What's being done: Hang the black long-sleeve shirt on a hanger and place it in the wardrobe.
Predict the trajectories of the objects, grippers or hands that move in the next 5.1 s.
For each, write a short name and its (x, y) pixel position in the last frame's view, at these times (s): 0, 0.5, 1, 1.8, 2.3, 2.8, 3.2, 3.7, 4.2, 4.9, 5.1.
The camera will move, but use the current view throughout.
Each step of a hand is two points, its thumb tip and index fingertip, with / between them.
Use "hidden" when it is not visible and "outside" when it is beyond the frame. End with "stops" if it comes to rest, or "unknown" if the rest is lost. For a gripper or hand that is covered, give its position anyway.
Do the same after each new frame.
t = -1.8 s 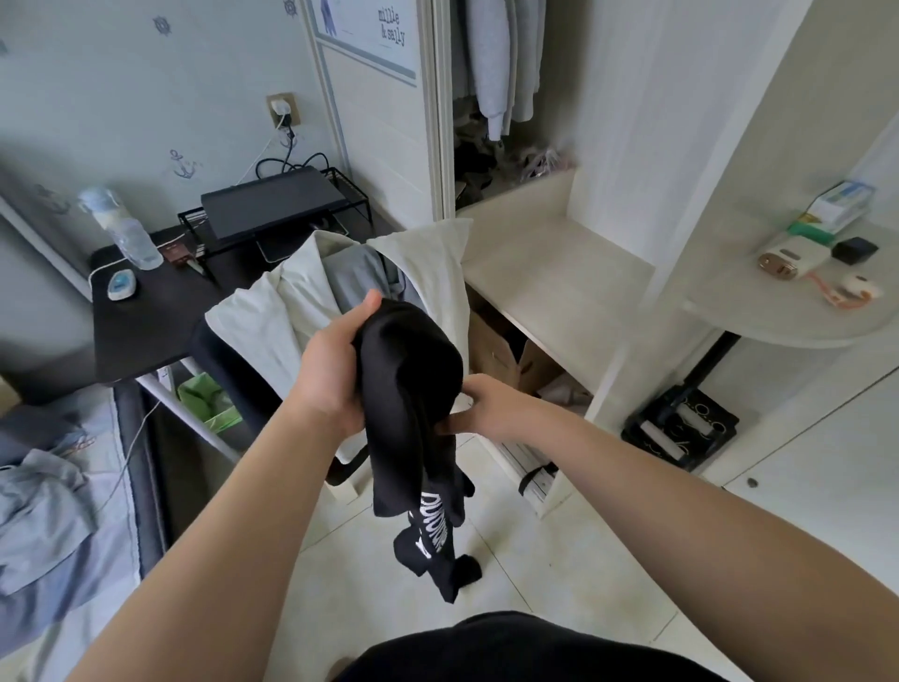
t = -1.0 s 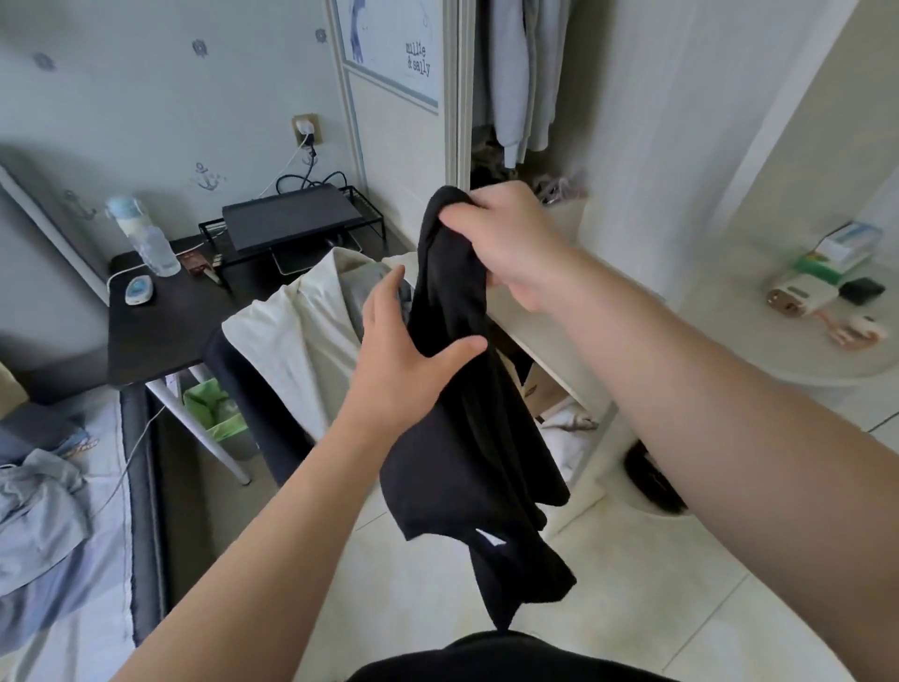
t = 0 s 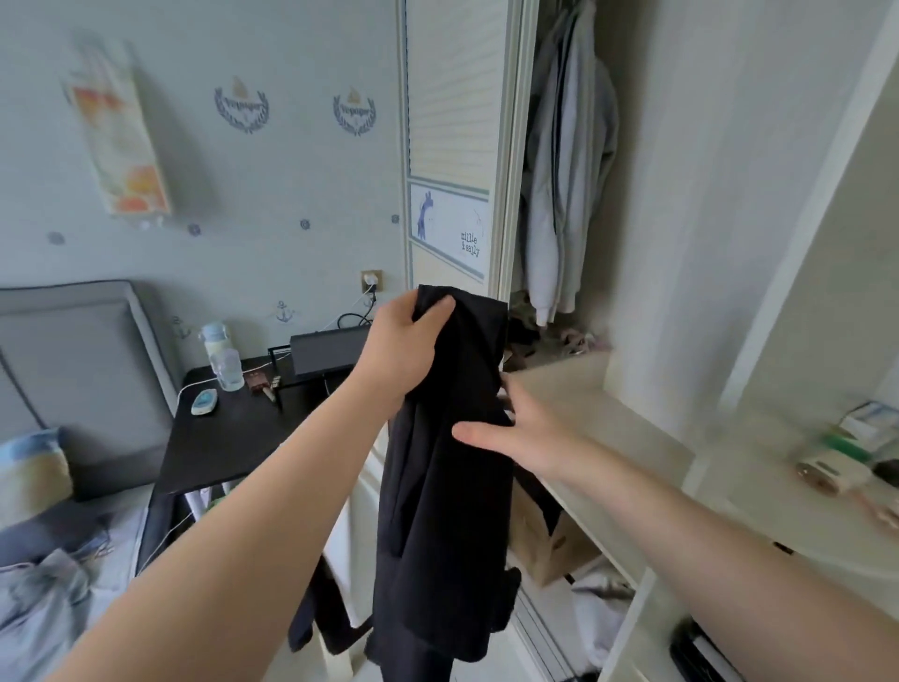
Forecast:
black long-sleeve shirt: (442, 485) (426, 472) (432, 491) (472, 493) (457, 498) (478, 494) (514, 500) (483, 523) (488, 445) (568, 219) (613, 150)
left hand: (447, 297)/(447, 323) (382, 323)/(403, 338) (370, 366)/(378, 368) (443, 352)/(461, 349) (430, 371)/(413, 376) (437, 452)/(442, 493) (431, 453)/(430, 466) (514, 349)/(516, 349) (463, 288)/(455, 275) (566, 83)/(555, 109) (607, 7)/(595, 42)
right hand: (454, 426)/(469, 377) (486, 426)/(465, 356) (478, 375)/(500, 386) (500, 319)/(502, 321) (482, 358)/(478, 348) (508, 341)/(504, 327) (552, 360)/(549, 343) (511, 426)/(523, 423) (610, 363)/(590, 354) (698, 96)/(679, 90) outside

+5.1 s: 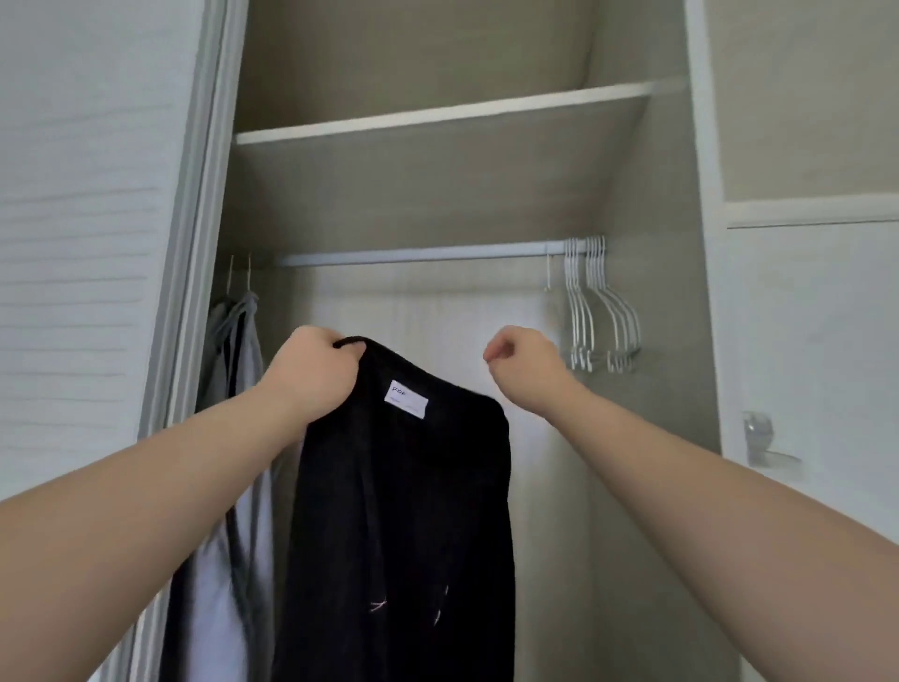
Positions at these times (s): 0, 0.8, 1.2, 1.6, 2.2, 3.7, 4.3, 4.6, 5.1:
black long-sleeve shirt: (400, 527) (410, 438) (399, 440) (370, 496) outside hidden hidden hidden hidden
white wire hanger: (549, 309) (547, 315) (514, 286) (522, 285) (631, 518) hidden hidden hidden hidden
left hand: (355, 344)/(342, 379) (412, 320)/(399, 330) (406, 315)/(393, 326) (378, 340)/(374, 359) (406, 410)/(393, 447) unknown
right hand: (503, 364)/(484, 360) (551, 318)/(545, 307) (534, 283)/(530, 282) (550, 311)/(552, 311) (664, 403)/(642, 440) unknown

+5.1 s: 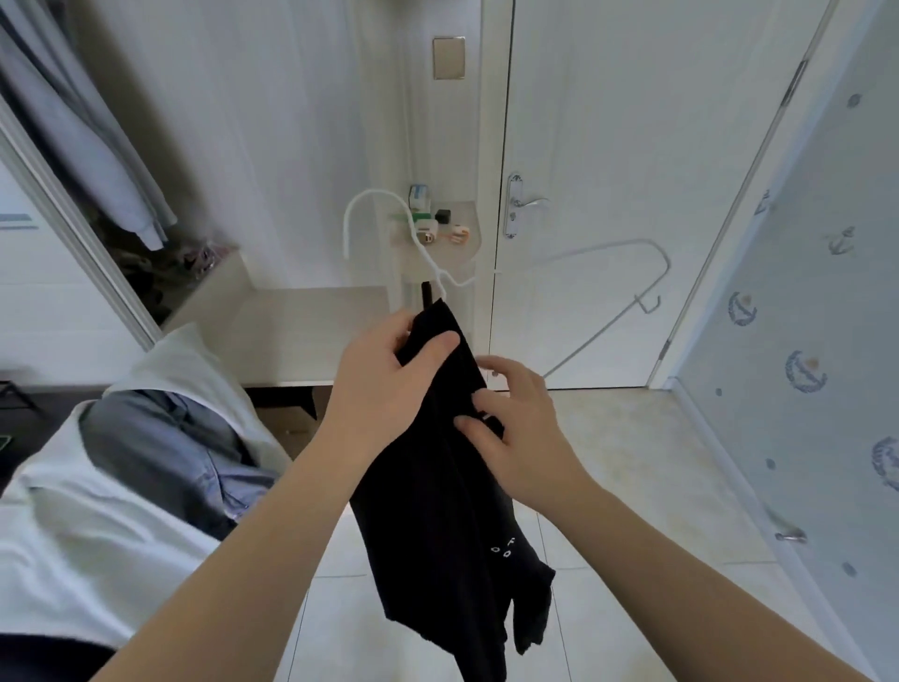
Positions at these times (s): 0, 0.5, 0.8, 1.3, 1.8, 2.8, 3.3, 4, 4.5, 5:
black long-sleeve shirt: (442, 499) (417, 498) (410, 508) (444, 528) (503, 535) (499, 539) (508, 551) (478, 573) (470, 536) (461, 528)
white wire hanger: (485, 316) (447, 347) (410, 389) (448, 417) (530, 418) (563, 428) (573, 436) (529, 449) (487, 401) (501, 420)
left hand: (448, 329)/(447, 339) (389, 345)/(390, 379) (358, 395)/(345, 420) (426, 426)/(405, 457) (400, 405)/(416, 388) (392, 460)/(355, 432) (330, 421)/(338, 410) (389, 419)/(401, 414) (354, 399)/(370, 401) (370, 408)/(367, 408)
right hand: (462, 418)/(462, 421) (505, 484)/(513, 497) (556, 447)/(550, 442) (490, 404)/(486, 404) (523, 380)/(511, 391) (549, 387)/(549, 414) (565, 400)/(566, 426) (515, 411)/(515, 438) (585, 452)/(601, 463) (552, 415)/(557, 450)

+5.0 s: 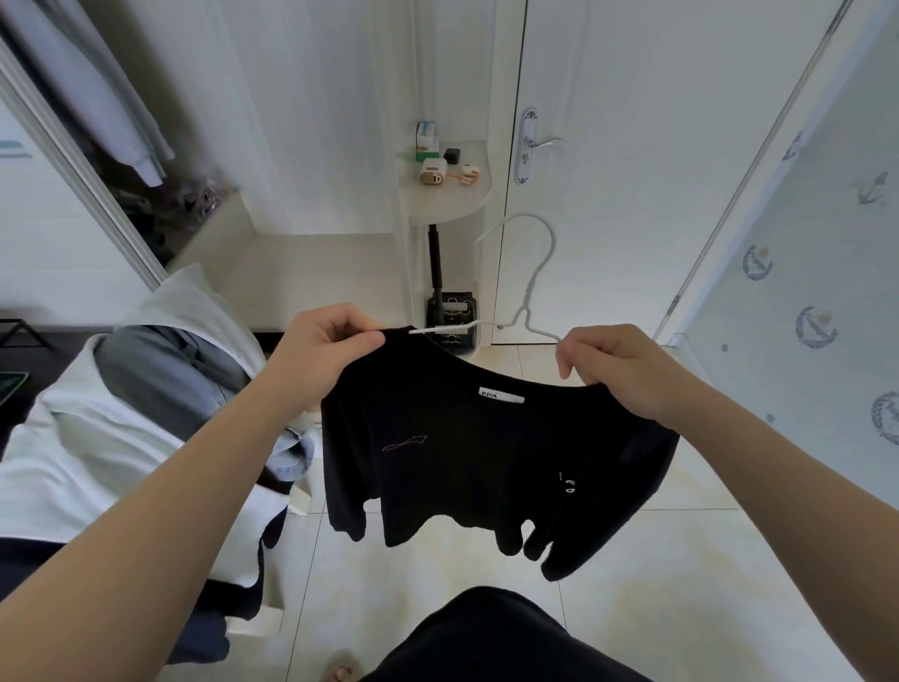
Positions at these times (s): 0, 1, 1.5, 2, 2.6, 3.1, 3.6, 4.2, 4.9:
black long-sleeve shirt: (471, 450) (451, 443) (436, 411) (454, 386) (399, 299) (275, 125) outside outside outside
white wire hanger: (513, 349) (445, 293) (416, 269) (452, 230) (332, 82) outside outside outside outside
left hand: (381, 336)/(378, 336) (334, 298)/(347, 303) (311, 297)/(334, 295) (316, 237)/(348, 235) (259, 99)/(271, 95) (174, 5)/outside outside outside outside
right hand: (565, 343)/(567, 378) (610, 394)/(597, 399) (597, 352)/(603, 320) (603, 291)/(583, 287) (426, 149)/(398, 138) outside outside outside outside

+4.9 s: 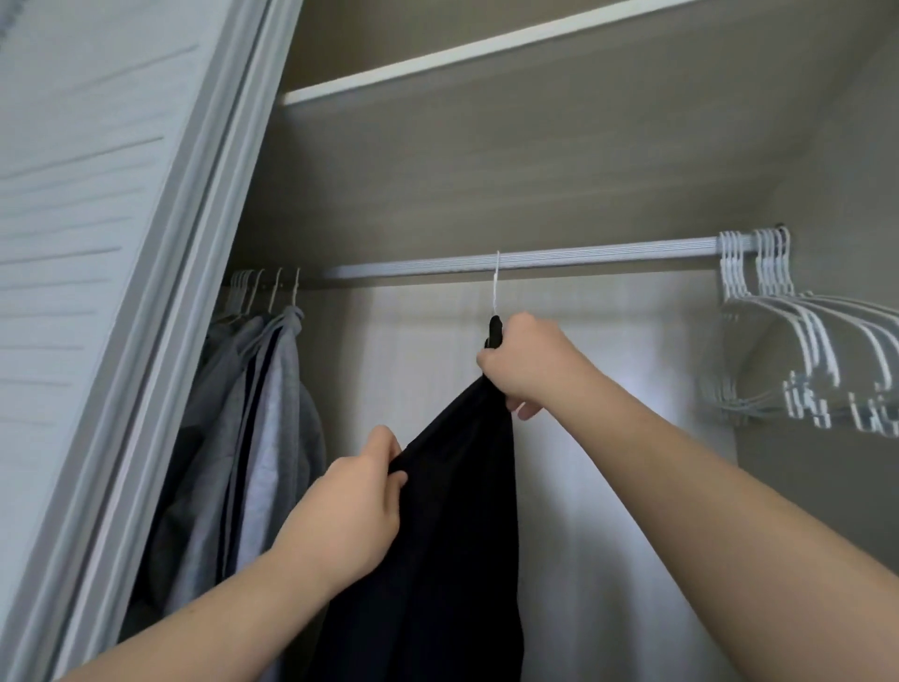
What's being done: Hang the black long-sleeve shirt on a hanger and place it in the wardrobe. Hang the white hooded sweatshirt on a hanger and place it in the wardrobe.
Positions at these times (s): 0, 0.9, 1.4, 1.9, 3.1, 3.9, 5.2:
black long-sleeve shirt: (449, 534) (263, 529) (256, 527) outside stops
white wire hanger: (496, 309) (301, 312) (296, 322) (273, 263) hidden hidden hidden
left hand: (401, 465)/(392, 470) (223, 454)/(247, 433) (207, 464)/(218, 454) outside unknown
right hand: (495, 359)/(501, 369) (285, 352)/(292, 365) (290, 348)/(298, 339) (58, 235)/(144, 173) unknown

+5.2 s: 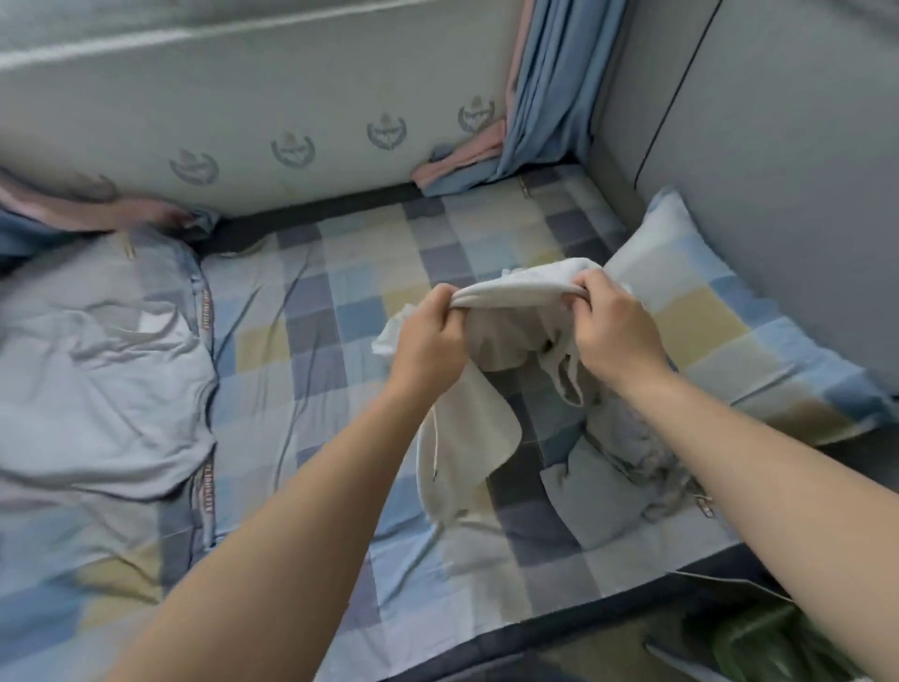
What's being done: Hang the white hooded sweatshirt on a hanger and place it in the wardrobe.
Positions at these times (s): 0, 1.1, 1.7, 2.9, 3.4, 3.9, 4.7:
white hooded sweatshirt: (492, 352) (320, 423) (253, 493) outside hidden hidden hidden
left hand: (457, 305)/(472, 317) (346, 88)/(372, 101) (382, 332)/(386, 333) outside unknown
right hand: (574, 293)/(573, 293) (427, 361)/(432, 356) (444, 6)/(435, 48) unknown

